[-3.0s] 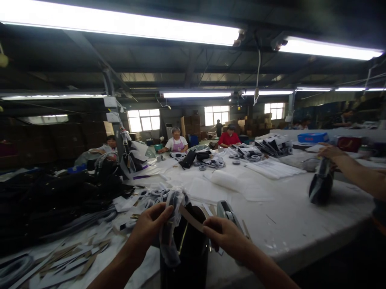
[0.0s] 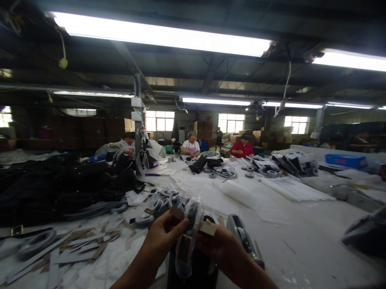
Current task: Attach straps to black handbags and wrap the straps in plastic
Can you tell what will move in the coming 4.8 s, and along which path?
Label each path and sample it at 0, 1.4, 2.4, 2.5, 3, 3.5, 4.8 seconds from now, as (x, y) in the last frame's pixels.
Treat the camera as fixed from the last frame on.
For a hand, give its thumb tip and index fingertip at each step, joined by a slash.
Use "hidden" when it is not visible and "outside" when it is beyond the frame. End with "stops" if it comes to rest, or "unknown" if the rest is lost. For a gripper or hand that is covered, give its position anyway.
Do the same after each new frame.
black handbag with plastic-wrapped handle: (192, 258) (204, 254) (206, 260) (203, 257) (201, 254) stops
piece of clear tape: hidden hidden hidden hidden hidden (260, 273) (200, 233)
left hand: (191, 219)/(189, 219) (182, 235)/(187, 215) (196, 222)/(189, 212) (195, 221)/(187, 212) (193, 222)/(185, 213) (193, 222)/(185, 214) (192, 226)/(190, 218)
right hand: (207, 220)/(197, 226) (192, 226)/(190, 227) (230, 227)/(228, 227) (243, 234)/(245, 239) (260, 238)/(255, 245) (258, 275)/(258, 280) (202, 230)/(206, 254)

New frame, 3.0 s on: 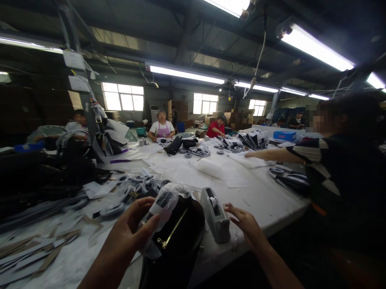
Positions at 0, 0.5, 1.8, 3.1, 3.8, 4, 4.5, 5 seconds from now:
black handbag with plastic-wrapped handle: (173, 239) (171, 240) (171, 241) (173, 259) (178, 246) (181, 240) (186, 233) (190, 227)
piece of clear tape: hidden (227, 231) (173, 216) (171, 224) (171, 220) (175, 221) hidden hidden
left hand: (162, 210)/(155, 200) (163, 210)/(155, 201) (162, 213)/(161, 204) (171, 223)/(166, 215) (175, 225)/(166, 215) (180, 225)/(170, 215) unknown
right hand: (228, 205)/(223, 211) (225, 233)/(224, 236) (175, 213)/(180, 234) (175, 223)/(174, 231) (176, 221)/(172, 223) (177, 226)/(175, 217) (218, 211)/(214, 210) (225, 206)/(220, 211)

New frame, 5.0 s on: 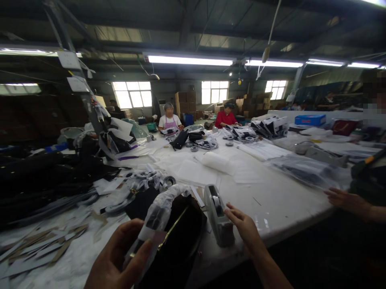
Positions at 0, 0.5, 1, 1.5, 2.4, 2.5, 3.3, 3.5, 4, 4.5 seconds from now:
black handbag with plastic-wrapped handle: (174, 241) (162, 260) (156, 276) (152, 282) (153, 281) (154, 281) (150, 279) (152, 281) (157, 249) (161, 226)
piece of clear tape: hidden (229, 229) (166, 285) (153, 253) (150, 251) (150, 249) (146, 252) hidden hidden hidden
left hand: (152, 233)/(143, 222) (149, 242)/(141, 226) (152, 247)/(147, 232) (148, 253)/(145, 237) (150, 262)/(149, 240) (149, 260)/(148, 238) (150, 263)/(145, 244) (142, 273)/(142, 245) (152, 261)/(137, 234) (161, 251)/(149, 226)
right hand: (226, 209)/(222, 212) (228, 237)/(228, 236) (171, 282)/(171, 284) (153, 254)/(150, 255) (155, 249)/(154, 238) (155, 247)/(154, 236) (156, 248)/(147, 244) (148, 246)/(149, 232) (147, 179)/(148, 180) (164, 172)/(163, 177)

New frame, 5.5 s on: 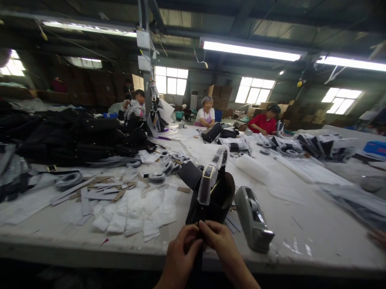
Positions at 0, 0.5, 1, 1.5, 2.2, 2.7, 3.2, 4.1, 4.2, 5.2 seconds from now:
black handbag with plastic-wrapped handle: (211, 202) (216, 209) (216, 207) (216, 206) (220, 208) stops
translucent plastic sleeve: (169, 206) (170, 207) (159, 218) (192, 284) (178, 285) (177, 283) outside (187, 265) (188, 265) (194, 281)
left hand: (202, 243)/(202, 234) (171, 198)/(168, 195) (170, 193)/(171, 194) (192, 235)/(192, 239) (180, 253)/(178, 249) (179, 256)/(177, 252) (188, 243)/(188, 242) (184, 252)/(181, 247) (184, 252)/(181, 247) (191, 242)/(189, 241)
right hand: (200, 223)/(198, 234) (211, 228)/(204, 232) (210, 229)/(202, 228) (203, 230)/(196, 226) (216, 227)/(211, 222) (212, 224)/(211, 218) (210, 225)/(206, 219) (220, 223)/(218, 218) (220, 223)/(218, 218) (213, 225)/(208, 219)

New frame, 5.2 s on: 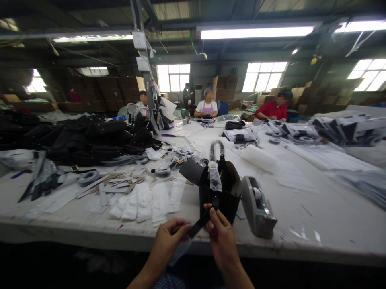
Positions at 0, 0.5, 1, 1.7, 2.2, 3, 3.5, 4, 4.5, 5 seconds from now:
black handbag with plastic-wrapped handle: (218, 193) (211, 189) (196, 183) (188, 190) (216, 187) (232, 198) (238, 202) (237, 204) (232, 205) (232, 206)
translucent plastic sleeve: (181, 247) (201, 226) (188, 216) (184, 212) (207, 207) (224, 243) (221, 248) (223, 250) (214, 250) (205, 257)
left hand: (191, 225)/(191, 225) (202, 205)/(202, 204) (182, 200)/(183, 200) (176, 196)/(180, 196) (213, 197)/(214, 196) (229, 227)/(224, 227) (227, 226)/(223, 224) (226, 238)/(222, 235) (213, 246)/(217, 234) (203, 243)/(202, 236)
right hand: (210, 209)/(207, 205) (205, 206)/(201, 203) (186, 201)/(184, 208) (177, 182)/(177, 179) (235, 195)/(232, 198) (241, 238)/(230, 235) (232, 228)/(221, 243) (232, 226)/(224, 244) (223, 227)/(216, 243) (224, 223)/(216, 237)

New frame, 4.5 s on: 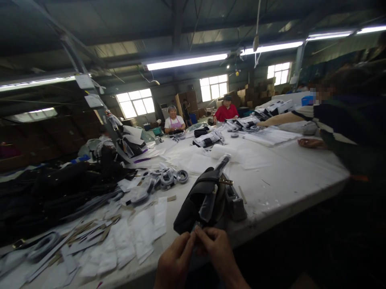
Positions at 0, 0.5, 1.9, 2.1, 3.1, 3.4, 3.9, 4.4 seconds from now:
black handbag with plastic-wrapped handle: (201, 202) (200, 204) hidden hidden (194, 201) (195, 200) (196, 200) (192, 201)
translucent plastic sleeve: (194, 250) (185, 261) hidden hidden (185, 236) (187, 238) (191, 237) (187, 235)
piece of clear tape: hidden hidden (239, 205) (228, 215) (192, 228) (192, 228) (192, 229) (187, 229)
left hand: (194, 248)/(195, 235) (180, 248)/(181, 244) unknown
right hand: (195, 225)/(195, 243) (195, 221)/(194, 238) (241, 208)/(241, 210) (229, 217)/(228, 221) (192, 224)/(191, 226) (195, 225)/(192, 227) (189, 226)/(190, 226) (196, 217)/(180, 228)

